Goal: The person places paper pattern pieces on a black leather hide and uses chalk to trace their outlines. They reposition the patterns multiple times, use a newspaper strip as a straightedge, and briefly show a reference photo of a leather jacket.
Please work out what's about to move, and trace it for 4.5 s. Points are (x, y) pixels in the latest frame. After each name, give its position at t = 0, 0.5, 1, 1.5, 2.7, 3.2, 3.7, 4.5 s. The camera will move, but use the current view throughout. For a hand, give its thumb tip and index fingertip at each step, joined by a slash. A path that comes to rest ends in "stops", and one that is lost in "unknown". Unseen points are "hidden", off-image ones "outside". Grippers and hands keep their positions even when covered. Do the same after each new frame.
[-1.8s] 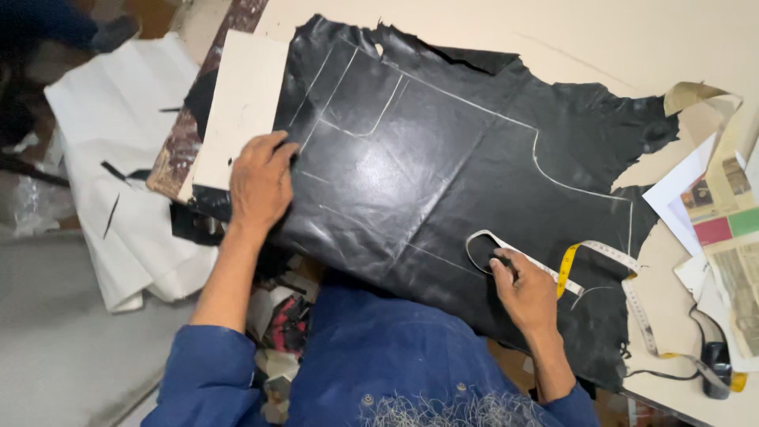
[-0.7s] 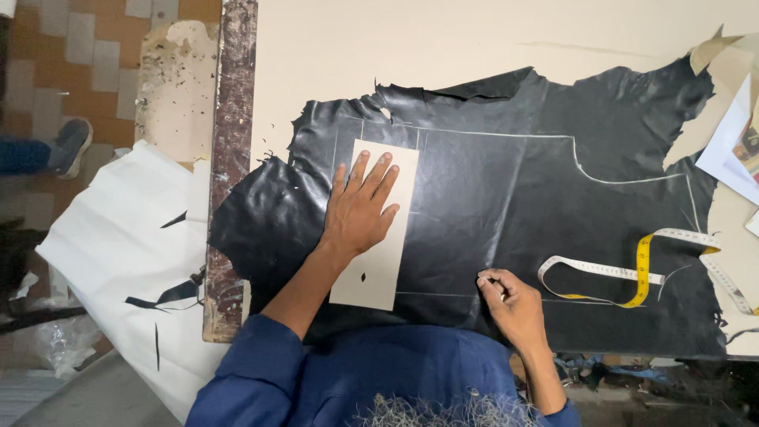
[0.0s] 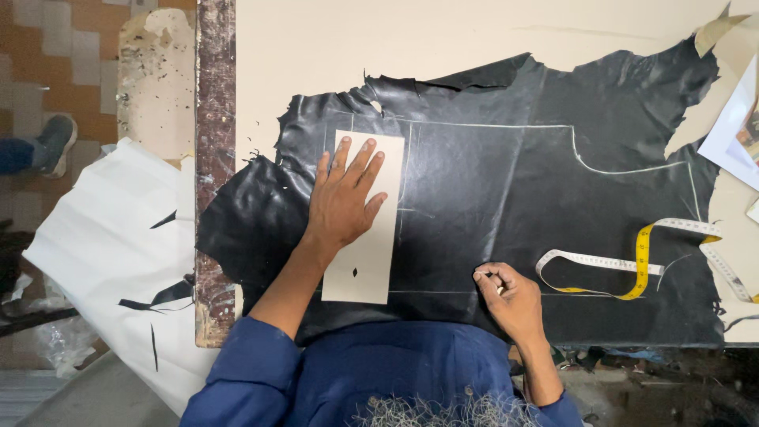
rectangular beige card pattern: (363, 217) (362, 202) (363, 198) (350, 195) (338, 210) (401, 223) (417, 227) (441, 234)
small piece of tailor's chalk: (482, 276) (480, 279) (478, 259) (420, 143) (495, 224) (514, 246) hidden hidden
printed photo of a leather jacket: (736, 136) (736, 136) (736, 136) (736, 136) (736, 136) (736, 136) (736, 136) outside
left hand: (384, 196)/(380, 156) (384, 181)/(379, 142) (384, 178)/(377, 138) (382, 178)/(375, 138) (365, 207)/(370, 166) (368, 232)/(383, 200) unknown
right hand: (478, 276)/(480, 271) (477, 280)/(479, 274) (475, 268)/(467, 251) (421, 143)/(420, 137) (492, 224)/(492, 217) (519, 248)/(514, 239) outside outside

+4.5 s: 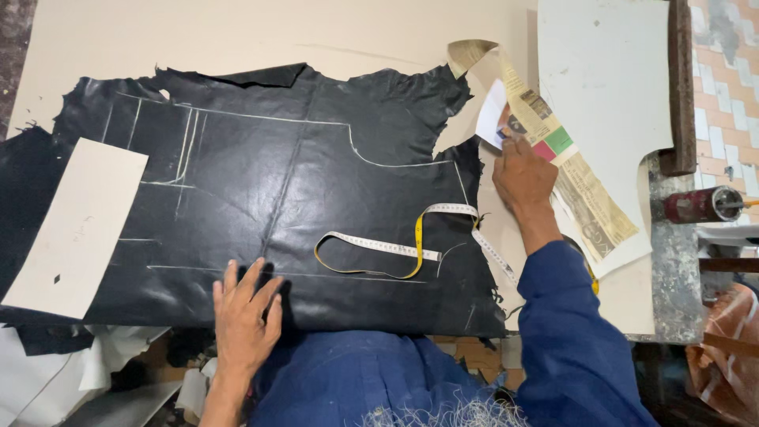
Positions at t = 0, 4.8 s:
printed photo of a leather jacket: (505, 121) (480, 306)
right hand: (498, 159)/(503, 140) (510, 398)/(512, 393)

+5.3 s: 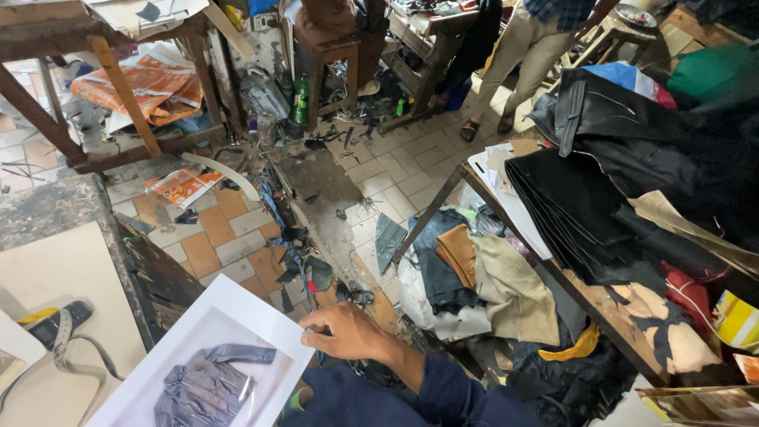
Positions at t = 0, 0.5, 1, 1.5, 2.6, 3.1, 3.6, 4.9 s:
printed photo of a leather jacket: (211, 377) (217, 389) (201, 367) (213, 366) (212, 375) (194, 391) (187, 419) outside
right hand: (306, 343)/(302, 327) (324, 346)/(322, 336) (314, 313)/(305, 311) (313, 320)/(305, 315) (310, 327)/(302, 322) (316, 318)/(310, 304) (307, 322)/(302, 305) outside/(272, 402)

